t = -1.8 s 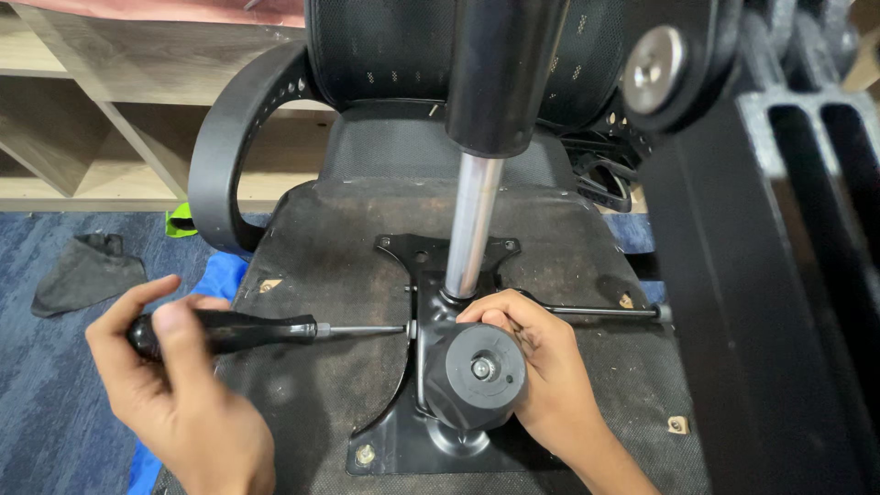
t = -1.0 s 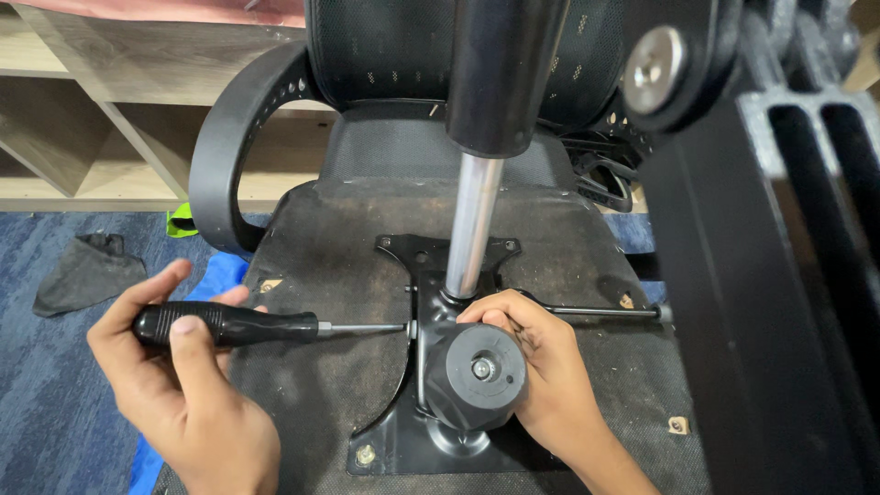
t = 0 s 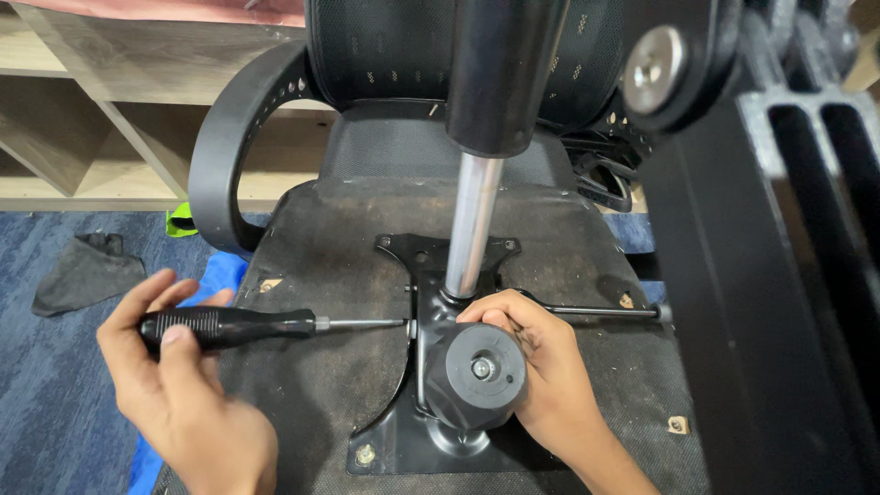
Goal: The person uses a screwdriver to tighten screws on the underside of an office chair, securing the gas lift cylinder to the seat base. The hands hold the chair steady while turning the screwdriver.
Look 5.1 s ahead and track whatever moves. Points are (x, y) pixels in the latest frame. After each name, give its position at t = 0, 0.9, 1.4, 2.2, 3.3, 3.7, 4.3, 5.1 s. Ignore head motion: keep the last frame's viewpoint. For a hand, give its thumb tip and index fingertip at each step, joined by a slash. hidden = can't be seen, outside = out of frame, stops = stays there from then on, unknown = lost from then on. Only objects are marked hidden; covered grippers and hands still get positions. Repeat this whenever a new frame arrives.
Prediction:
black-handled screwdriver: (257, 326) (259, 305) (258, 304) (263, 309) (264, 315) (264, 311) (264, 310) (267, 316)
left hand: (179, 331)/(160, 285) (176, 307)/(145, 252) (193, 307)/(169, 265) (221, 281)/(165, 253) (224, 280)/(160, 256) (187, 289)/(160, 257) (196, 294)/(178, 265) (198, 283)/(193, 274)
right hand: (484, 315)/(463, 327) (487, 315)/(465, 328) (485, 316)/(463, 328) (469, 364)/(469, 316) (466, 364)/(468, 320) (470, 370)/(468, 320) stops

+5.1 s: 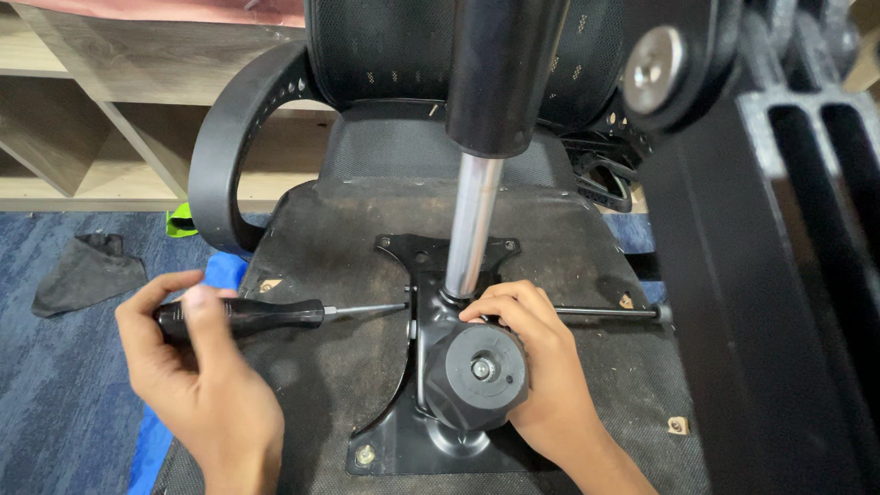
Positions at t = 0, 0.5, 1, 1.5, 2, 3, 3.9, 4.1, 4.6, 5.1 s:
black-handled screwdriver: (265, 316) (267, 311) (270, 303) (271, 301) (272, 304) (275, 309) (275, 300) (277, 308) (279, 305) (277, 299)
left hand: (196, 283)/(192, 274) (208, 286)/(193, 265) (213, 288)/(184, 257) (213, 291)/(183, 254) (213, 306)/(175, 256) (198, 286)/(209, 271) (211, 296)/(193, 263) (209, 283)/(214, 278) (221, 287)/(217, 270) (211, 290)/(198, 263)

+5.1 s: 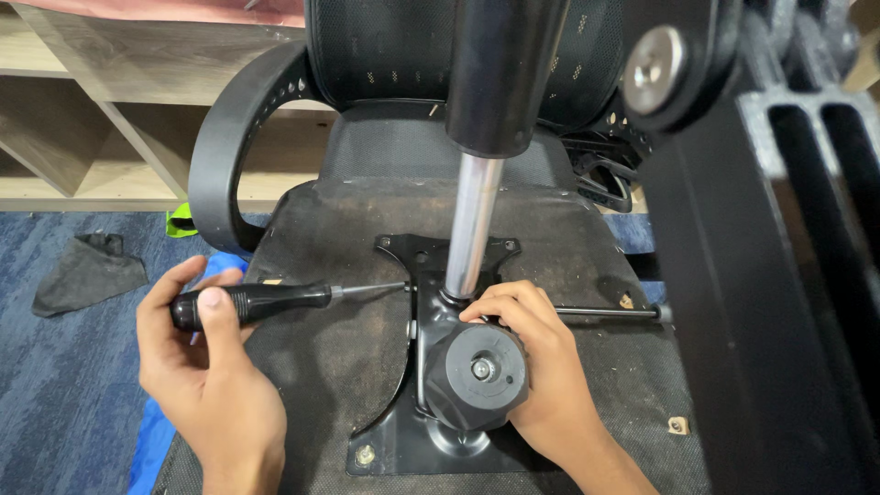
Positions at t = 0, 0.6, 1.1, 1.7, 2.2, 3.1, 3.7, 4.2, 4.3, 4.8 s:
left hand: (211, 289)/(197, 263) (213, 290)/(214, 276) (226, 290)/(201, 267) (223, 289)/(216, 271) (229, 288)/(210, 264) (226, 306)/(203, 278) (227, 310)/(197, 263) (232, 293)/(212, 264) (228, 304)/(198, 270) (240, 294)/(197, 261)

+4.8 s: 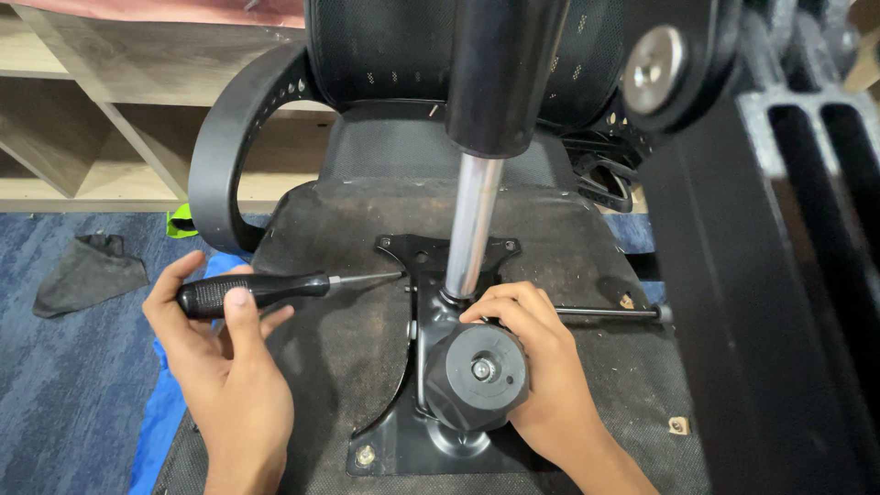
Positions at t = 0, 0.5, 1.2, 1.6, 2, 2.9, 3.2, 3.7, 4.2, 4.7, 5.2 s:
black-handled screwdriver: (276, 289) (228, 326) (181, 384) (255, 375) (257, 357) (248, 352) (240, 371) (251, 360) (253, 355) (248, 367) (248, 370)
left hand: (241, 294)/(197, 260) (116, 307)/(93, 295) (119, 397)/(74, 357) (200, 369)/(145, 340) (228, 315)/(138, 294) (192, 345)/(128, 289) (250, 322)/(122, 322) (264, 343)/(145, 337) (233, 359)/(135, 304) (209, 366)/(136, 338) (208, 327)/(140, 319)

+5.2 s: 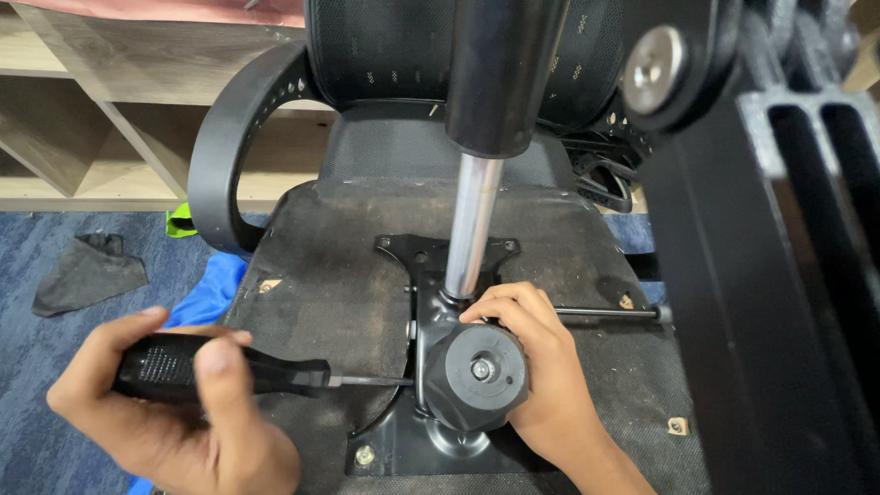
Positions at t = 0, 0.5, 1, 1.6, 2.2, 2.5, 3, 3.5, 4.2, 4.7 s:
black-handled screwdriver: (247, 371) (262, 322) (262, 326) (267, 325) (275, 341) (271, 346) (262, 354) (283, 305) (275, 333) (253, 356)
left hand: (208, 328)/(139, 320) (291, 323)/(189, 259) (358, 341)/(297, 310) (325, 351)/(302, 311) (357, 347)/(331, 315) (340, 377)/(337, 325) (372, 341)/(348, 332) (356, 345)/(350, 317) (376, 352)/(139, 316) (317, 362)/(95, 334)

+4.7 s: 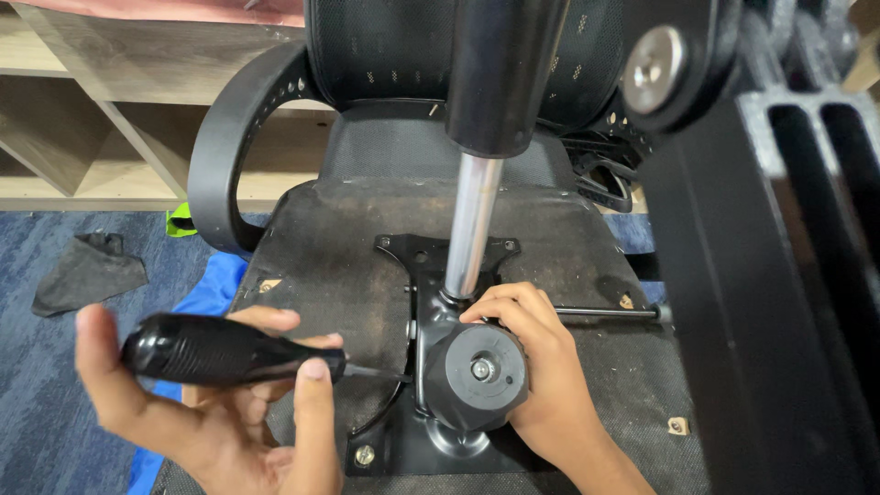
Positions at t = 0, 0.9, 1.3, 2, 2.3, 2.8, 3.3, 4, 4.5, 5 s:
black-handled screwdriver: (253, 355) (248, 372) (252, 354) (262, 361) (241, 375) (254, 361) (245, 360) (249, 366) (253, 385) (268, 367)
left hand: (317, 361)/(94, 333) (269, 347)/(140, 357) (268, 350)/(146, 347) (305, 358)/(146, 350) (207, 364)/(105, 336) (244, 360)/(118, 315) (250, 342)/(111, 319) (244, 365)/(124, 325) (264, 383)/(146, 356) (306, 371)/(175, 349)

